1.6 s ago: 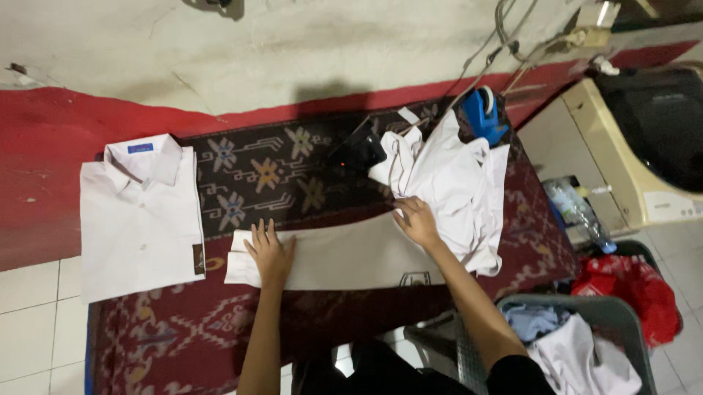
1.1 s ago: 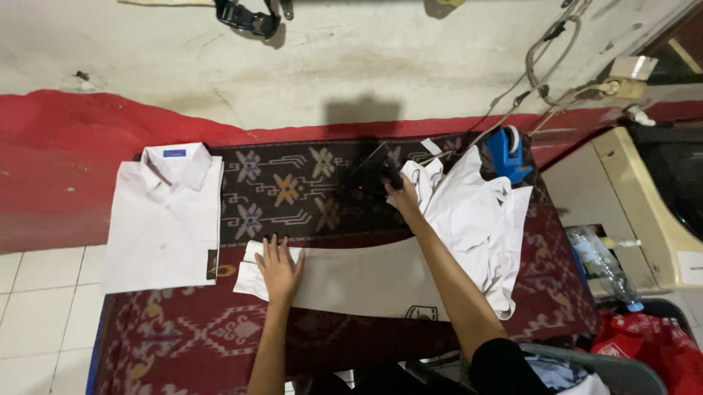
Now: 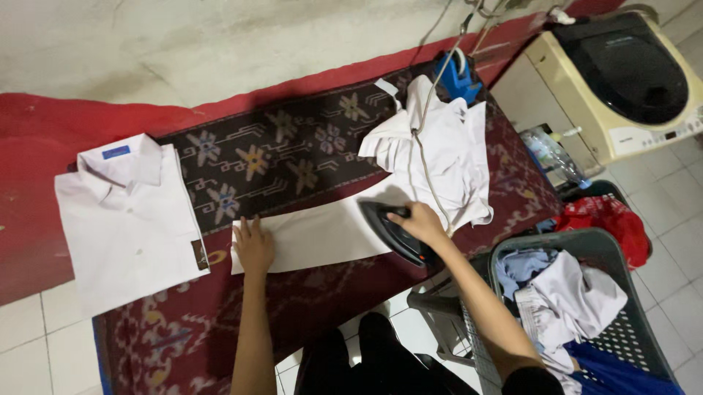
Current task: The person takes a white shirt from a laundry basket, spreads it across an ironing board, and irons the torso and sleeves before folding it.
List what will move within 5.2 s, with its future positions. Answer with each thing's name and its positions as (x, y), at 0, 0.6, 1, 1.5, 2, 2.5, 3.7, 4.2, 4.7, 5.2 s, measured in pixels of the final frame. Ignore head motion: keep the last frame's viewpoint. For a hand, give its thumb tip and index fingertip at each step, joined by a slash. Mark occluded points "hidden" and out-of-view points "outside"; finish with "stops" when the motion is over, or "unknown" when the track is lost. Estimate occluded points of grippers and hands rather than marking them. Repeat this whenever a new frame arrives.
black clothes iron: (395, 230) (395, 211) (406, 219) (407, 235) (391, 211) (390, 211) (383, 236) (378, 242) (366, 226) (355, 217)
left hand: (267, 231)/(255, 216) (270, 232)/(252, 215) (277, 237)/(252, 213) (280, 237)/(253, 213) (279, 236)/(241, 215) (255, 236)/(231, 223) (235, 225)/(230, 229) stops
right hand: (389, 217)/(403, 213) (393, 190)/(408, 196) (401, 201)/(415, 204) (402, 217)/(419, 223) (387, 191)/(402, 196) (386, 191)/(403, 199) (380, 215)/(397, 223) (374, 228)/(390, 234) (361, 207)/(373, 210) (348, 197)/(362, 202)

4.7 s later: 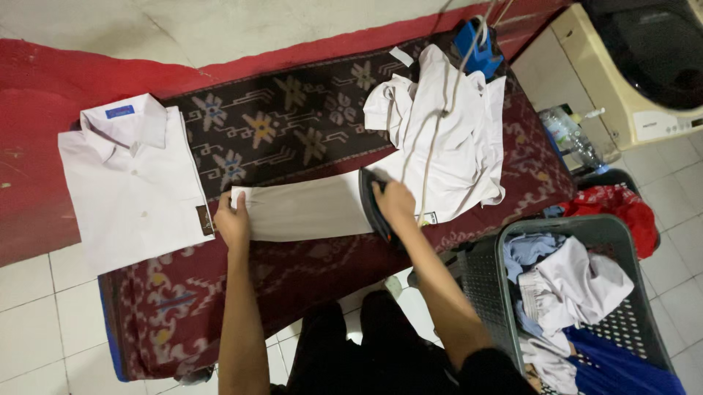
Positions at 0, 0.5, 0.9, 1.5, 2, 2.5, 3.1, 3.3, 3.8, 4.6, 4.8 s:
white long-sleeved shirt with badge: (423, 156) (424, 160) (421, 164) (418, 167) (417, 171) (413, 168) (418, 168) (420, 167) (416, 174) (410, 174) (410, 174)
black clothes iron: (377, 204) (366, 194) (367, 221) (353, 221) (345, 229) (340, 227) (334, 230) (327, 221) (321, 234) (288, 204) (292, 206)
left hand: (242, 193)/(236, 195) (241, 194)/(235, 197) (242, 198)/(236, 197) (237, 200)/(229, 198) (239, 202)/(232, 204) (236, 205)/(230, 205) (243, 207)/(236, 210) (243, 208)/(235, 210) (235, 208)/(231, 211) (230, 220)/(228, 219) (232, 233)/(223, 228)
right hand: (373, 184)/(384, 188) (361, 173)/(374, 179) (364, 205)/(380, 211) (347, 210)/(364, 213) (339, 214)/(354, 217) (334, 214)/(351, 219) (325, 217)/(345, 219) (319, 210)/(339, 213) (312, 223)/(332, 222) (275, 205)/(287, 188) (279, 209)/(289, 189)

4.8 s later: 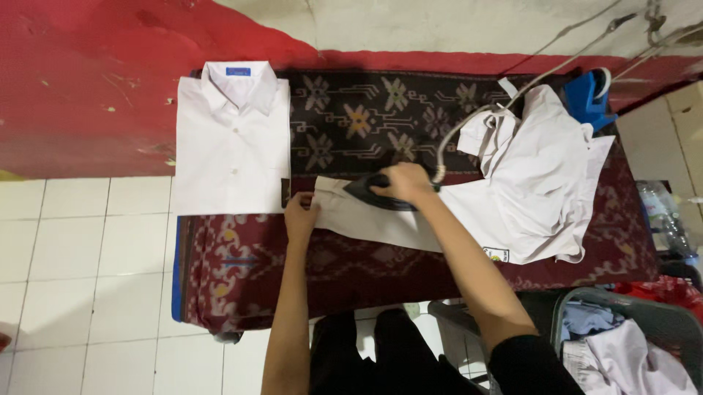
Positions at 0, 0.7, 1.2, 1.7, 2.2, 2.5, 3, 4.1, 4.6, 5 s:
white long-sleeved shirt with badge: (511, 195) (511, 195) (511, 195) (511, 195) (511, 195) (529, 176) (516, 177) stops
black clothes iron: (380, 192) (360, 216) (410, 227) (424, 139) (384, 124) (381, 128) stops
left hand: (318, 202)/(309, 195) (304, 207)/(299, 205) (307, 202)/(303, 201) (319, 204)/(314, 202) (322, 203)/(312, 203) (318, 201)/(311, 203) (318, 201)/(310, 201) (329, 191)/(325, 191) stops
right hand: (373, 191)/(384, 176) (345, 214)/(362, 206) (405, 225)/(421, 217) (456, 123)/(448, 132) (419, 114)/(408, 114) (398, 156)/(397, 163) (322, 178)/(324, 177) (328, 184)/(325, 185) (330, 187)/(333, 185) (331, 193)/(334, 190)

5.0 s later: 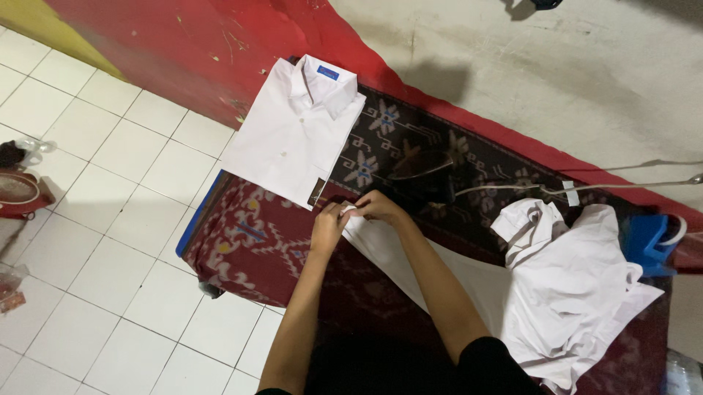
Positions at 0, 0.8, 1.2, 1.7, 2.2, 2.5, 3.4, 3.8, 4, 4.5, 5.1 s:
white long-sleeved shirt with badge: (533, 291) (532, 291) (531, 294) (535, 301) (535, 308) (540, 306) (523, 298) (541, 303) (537, 300) (521, 315) (508, 334)
left hand: (350, 213)/(345, 209) (347, 209)/(345, 203) (347, 208)/(345, 205) (347, 209)/(338, 210) (355, 209)/(344, 203) (430, 256)/(433, 248) (558, 374)/(563, 364) (554, 368)/(552, 360) (529, 350)/(534, 345) (472, 342)/(466, 321) (471, 325)/(465, 311)
right hand: (352, 213)/(356, 212) (355, 208)/(353, 207) (354, 206)/(353, 205) (361, 216)/(373, 208) (398, 248)/(414, 229) (485, 297)/(502, 288) (604, 357)/(587, 351) (649, 344)/(633, 323) (632, 333)/(629, 313) (614, 347)/(625, 338) outside/(626, 382)

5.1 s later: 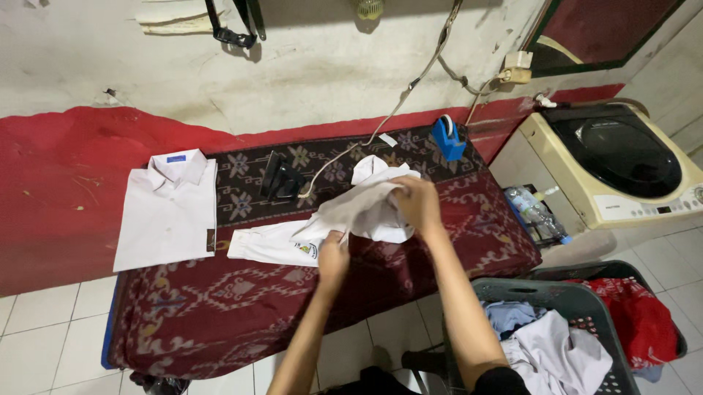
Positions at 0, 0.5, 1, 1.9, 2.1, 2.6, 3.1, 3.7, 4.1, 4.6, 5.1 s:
white long-sleeved shirt with badge: (354, 217) (349, 220) (320, 213) (365, 201) (364, 205) (350, 210) (367, 207) (353, 236) (350, 243) (396, 223) (449, 188)
left hand: (347, 239)/(340, 234) (288, 209)/(283, 213) (383, 211)/(335, 192) (367, 206)/(362, 197) (389, 229)/(371, 218) (323, 186)/(330, 180) (296, 190)/(297, 175) (291, 212)/(290, 201) (334, 263)/(309, 243) (399, 223)/(388, 211) (400, 203)/(392, 189)
right hand: (396, 190)/(392, 180) (396, 187)/(393, 182) (357, 165)/(339, 147) (410, 139)/(412, 152) (403, 138)/(397, 146) (369, 206)/(367, 162) (436, 134)/(451, 110) (391, 206)/(387, 187) (346, 240)/(346, 209) (427, 193)/(447, 179) (483, 177)/(501, 155)

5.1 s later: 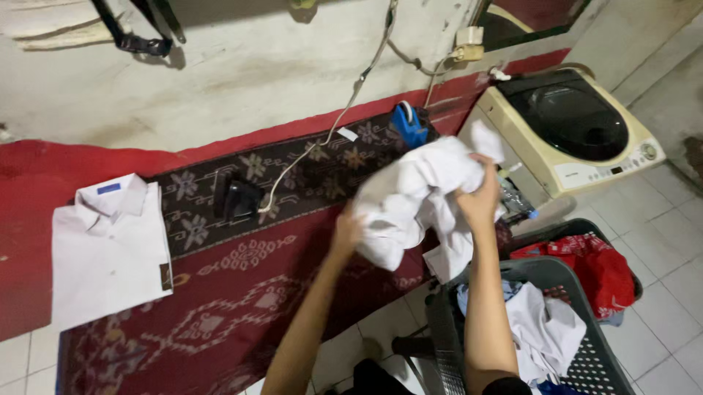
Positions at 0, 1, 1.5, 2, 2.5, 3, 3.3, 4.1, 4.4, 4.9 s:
white long-sleeved shirt with badge: (423, 197) (359, 246) (360, 249) (364, 245) (363, 247) (363, 247) (372, 247) (374, 244) (370, 245) (391, 240)
left hand: (373, 218)/(363, 203) (266, 280)/(259, 279) (237, 291)/(232, 286) (287, 263)/(285, 256) (279, 279)/(276, 274) (290, 282)/(281, 266) (312, 276)/(315, 266) (275, 258)/(273, 259) (272, 254)/(270, 256) (291, 293)/(286, 277)
right hand: (456, 184)/(472, 160) (376, 222)/(375, 207) (388, 221)/(391, 215) (397, 222)/(394, 215) (391, 226)/(393, 216) (407, 225)/(401, 218) (419, 233)/(414, 228) (409, 227)/(406, 218) (402, 240)/(396, 221) (463, 213)/(463, 211)

